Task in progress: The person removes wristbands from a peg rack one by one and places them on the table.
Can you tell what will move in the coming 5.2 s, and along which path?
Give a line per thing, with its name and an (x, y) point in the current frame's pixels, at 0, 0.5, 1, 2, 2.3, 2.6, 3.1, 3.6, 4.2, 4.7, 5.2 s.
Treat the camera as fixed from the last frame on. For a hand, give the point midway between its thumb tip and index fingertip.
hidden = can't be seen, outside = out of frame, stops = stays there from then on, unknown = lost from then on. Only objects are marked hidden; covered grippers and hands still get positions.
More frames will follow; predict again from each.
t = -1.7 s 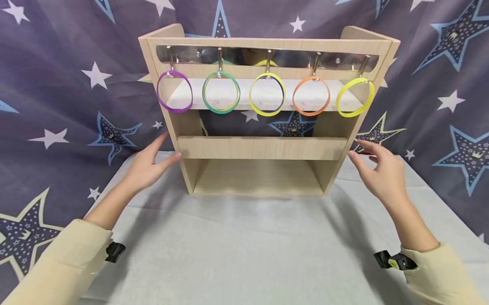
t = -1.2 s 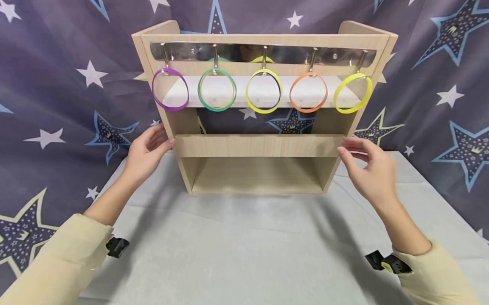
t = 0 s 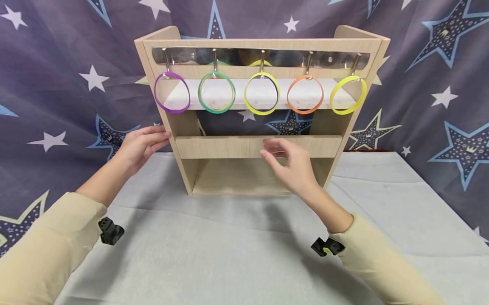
purple wristband: (172, 92) (172, 92) (172, 92) (172, 92) (172, 92) (168, 93) (168, 94) (160, 87) (163, 113) (175, 130) (181, 147)
right hand: (258, 148) (236, 147) (216, 140) (182, 117) (180, 112) (175, 110) (174, 110) (170, 104) (178, 121) (186, 134) (191, 149)

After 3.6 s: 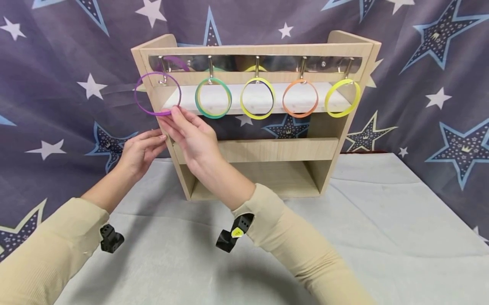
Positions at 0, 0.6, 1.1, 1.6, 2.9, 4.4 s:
purple wristband: (157, 93) (161, 119) (172, 136) (179, 152) (187, 189) (181, 224)
right hand: (167, 109) (175, 127) (183, 140) (188, 154) (195, 187) (187, 219)

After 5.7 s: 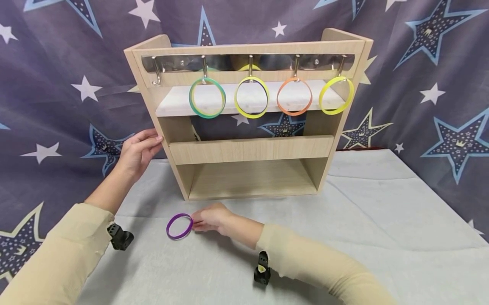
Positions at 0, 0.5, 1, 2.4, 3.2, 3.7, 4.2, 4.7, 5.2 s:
green wristband: (207, 98) (207, 98) (207, 98) (207, 98) (207, 98) (207, 98) (207, 98) (212, 97) (215, 91)
right hand: (187, 219) (192, 216) (202, 202) (220, 151) (219, 129) (212, 122) (211, 116) (218, 113) (216, 107)

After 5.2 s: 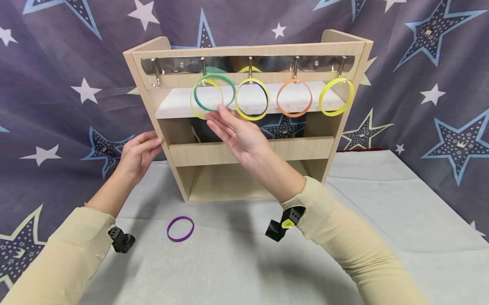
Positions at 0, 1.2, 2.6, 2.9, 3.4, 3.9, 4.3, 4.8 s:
green wristband: (215, 92) (193, 134) (196, 188) (202, 198) (205, 217) (205, 226) stops
right hand: (215, 109) (204, 136) (204, 186) (209, 197) (211, 214) (208, 220) (211, 219) (214, 212)

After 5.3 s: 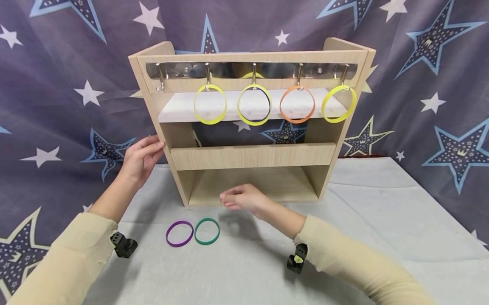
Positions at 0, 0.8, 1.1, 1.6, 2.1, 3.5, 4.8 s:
yellow wristband: (210, 104) (210, 104) (210, 104) (210, 104) (209, 106) (198, 112) (199, 167)
right hand: (217, 198) (223, 158) (217, 147) (219, 128) (216, 127) (206, 120) (209, 163)

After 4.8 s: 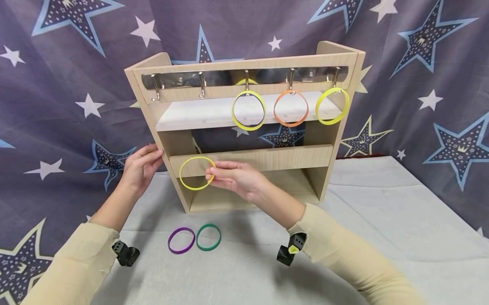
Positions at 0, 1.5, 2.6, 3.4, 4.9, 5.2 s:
yellow wristband: (197, 173) (220, 222) (233, 235) stops
right hand: (206, 168) (227, 215) (238, 229) (243, 224) (250, 184) (253, 169)

